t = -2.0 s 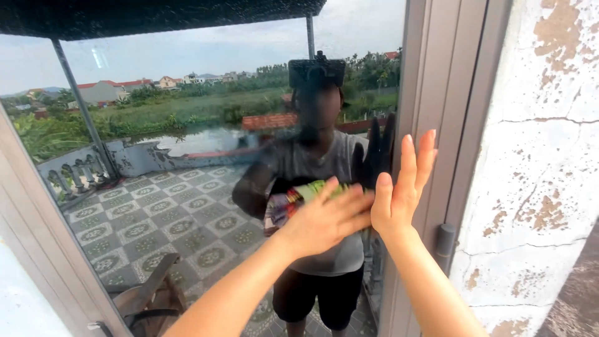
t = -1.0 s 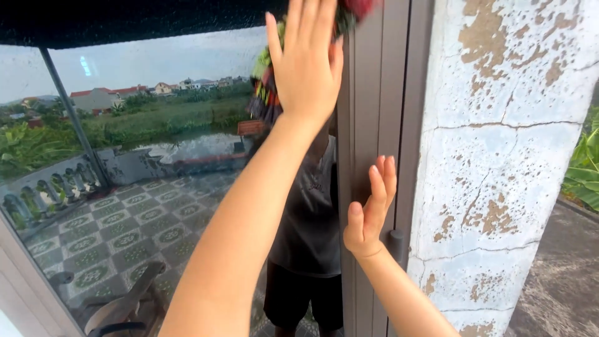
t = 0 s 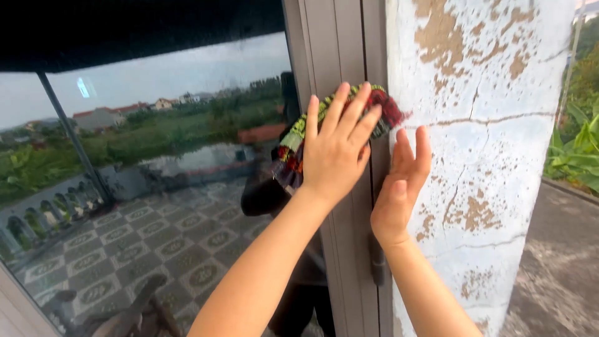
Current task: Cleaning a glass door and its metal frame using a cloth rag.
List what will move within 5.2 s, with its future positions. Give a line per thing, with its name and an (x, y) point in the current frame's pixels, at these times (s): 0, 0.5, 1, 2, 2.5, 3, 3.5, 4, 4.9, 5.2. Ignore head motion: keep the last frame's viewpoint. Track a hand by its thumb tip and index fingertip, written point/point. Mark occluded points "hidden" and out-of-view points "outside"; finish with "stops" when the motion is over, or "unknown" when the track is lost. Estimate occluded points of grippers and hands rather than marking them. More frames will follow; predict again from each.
multicolored knitted cloth rag: (332, 129) (334, 173) (326, 263) (218, 222) (297, 226) (308, 199) (289, 198) (181, 260) (149, 279) (217, 226)
left hand: (362, 140)/(374, 105) (356, 187)/(367, 158) (341, 267)/(347, 247) (240, 224)/(217, 211) (312, 222)/(307, 200) (331, 203)/(327, 180) (305, 198)/(290, 175) (198, 246)/(168, 249) (154, 266)/(129, 279) (226, 223)/(199, 212)
right hand: (404, 180)/(425, 137) (423, 218)/(410, 185) (356, 258)/(360, 230) (312, 234)/(312, 211) (319, 255)/(324, 225) (322, 238)/(334, 202) (315, 246)/(325, 216) (288, 237)/(286, 215) (246, 242)/(241, 229) (253, 238)/(244, 227)

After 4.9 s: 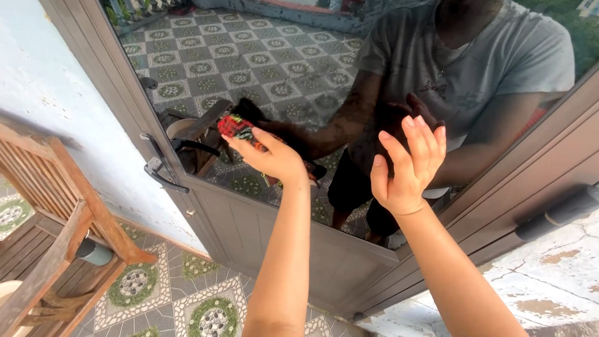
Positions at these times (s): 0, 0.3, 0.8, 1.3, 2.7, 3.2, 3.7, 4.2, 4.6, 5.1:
multicolored knitted cloth rag: (249, 140) (356, 117) (262, 130) (293, 118) (176, 135) (227, 187) (193, 175) (204, 176) (281, 205) (311, 217)
left hand: (258, 130)/(230, 132) (366, 117)/(344, 89) (282, 127)/(250, 119) (311, 120)/(285, 97) (183, 133)/(167, 132) (232, 184)/(215, 181) (203, 174)/(192, 175) (219, 177)/(199, 177) (291, 209)/(271, 200) (322, 227)/(309, 214)
right hand: (379, 152)/(383, 134) (389, 150)/(386, 132) (387, 152)/(382, 138) (318, 165)/(313, 152) (309, 163)/(303, 160) (304, 165)/(301, 161) (298, 165)/(296, 162) (298, 163)/(295, 162) (296, 164)/(291, 163) (372, 214)/(360, 212)

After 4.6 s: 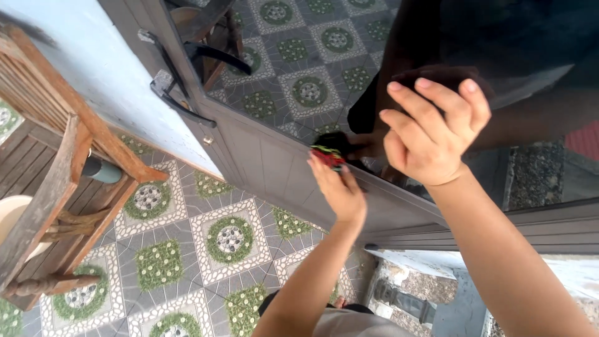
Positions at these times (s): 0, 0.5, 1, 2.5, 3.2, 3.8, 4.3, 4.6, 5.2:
multicolored knitted cloth rag: (329, 161) (369, 180) (371, 186) (543, 245) outside outside outside outside outside
left hand: (343, 167)/(318, 155) (381, 193)/(368, 176) (389, 195)/(380, 180) (560, 260)/(591, 261) outside outside outside outside outside
right hand: (396, 121)/(387, 117) (486, 200)/(472, 197) (587, 259)/(575, 254) outside outside outside outside outside outside

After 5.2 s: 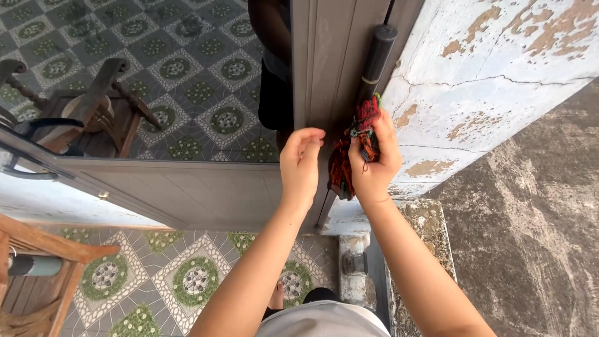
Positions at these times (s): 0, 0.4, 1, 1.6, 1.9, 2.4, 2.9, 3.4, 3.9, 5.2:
multicolored knitted cloth rag: (358, 140) (328, 94) (299, 178) (304, 178) (290, 177) (330, 165) (344, 173) (341, 180) (335, 178) (258, 214)
left hand: (317, 137)/(322, 132) (295, 150)/(301, 144) (266, 190)/(272, 188) (266, 198)/(271, 195) (267, 200)/(271, 196) (290, 198)/(294, 194) (306, 193)/(309, 190) (313, 196)/(317, 193) (313, 196)/(316, 193) (242, 208)/(250, 199)
right hand: (358, 136)/(372, 113) (326, 122)/(330, 91) (306, 194)/(291, 171) (313, 195)/(294, 176) (304, 187)/(283, 170) (343, 177)/(323, 164) (355, 182)/(338, 169) (354, 186)/(338, 171) (347, 185)/(333, 169) (270, 192)/(267, 198)

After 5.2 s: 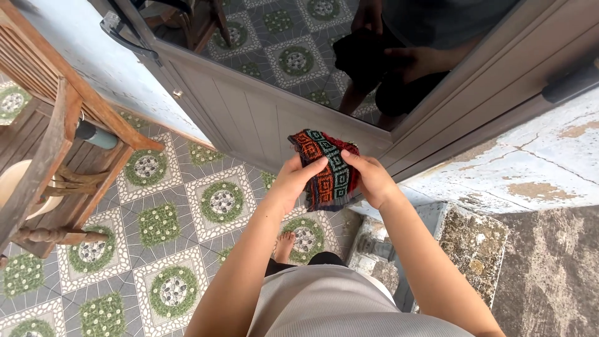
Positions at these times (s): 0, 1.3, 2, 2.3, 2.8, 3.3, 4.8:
multicolored knitted cloth rag: (326, 168) (325, 131) (315, 130) (289, 117) (251, 100) (161, 68) (127, 55)
left hand: (317, 156)/(322, 151) (345, 133)/(337, 125) (332, 126)/(314, 125) (308, 112)/(284, 119) (274, 102)/(256, 92) (169, 65)/(160, 73) (151, 59)/(131, 58)
right hand: (347, 151)/(336, 157) (322, 138)/(320, 120) (322, 109)/(316, 102) (307, 109)/(302, 99) (246, 94)/(238, 81) (196, 96)/(183, 83) (191, 99)/(175, 82)

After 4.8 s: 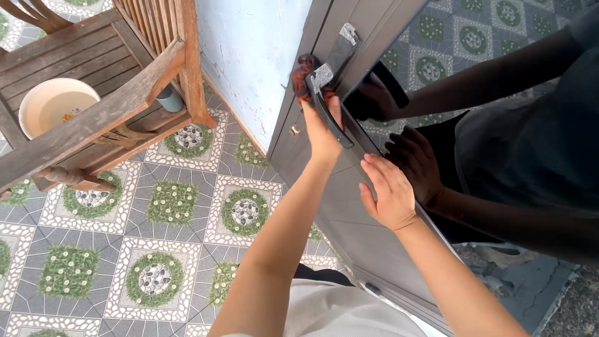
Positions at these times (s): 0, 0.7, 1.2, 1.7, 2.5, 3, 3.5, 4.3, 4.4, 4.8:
multicolored knitted cloth rag: (307, 80) (333, 102) (346, 103) (348, 103) (342, 54) (386, 24) (360, 53) (340, 28) (315, 49) (337, 18)
left hand: (333, 101)/(308, 83) (347, 118)/(330, 97) (359, 121)/(344, 99) (354, 119)/(342, 90) (340, 71)/(338, 38) (371, 56)/(374, 14) (349, 84)/(373, 56) (337, 38)/(332, 1) (318, 32)/(312, 10) (337, 36)/outside
right hand: (363, 181)/(364, 160) (364, 178)/(365, 158) (366, 176)/(366, 153) (368, 175)/(367, 153) (367, 176)/(363, 157) (370, 176)/(366, 165) (375, 184)/(373, 175) (364, 179)/(361, 171) (365, 173)/(361, 164) (321, 110)/(335, 90)

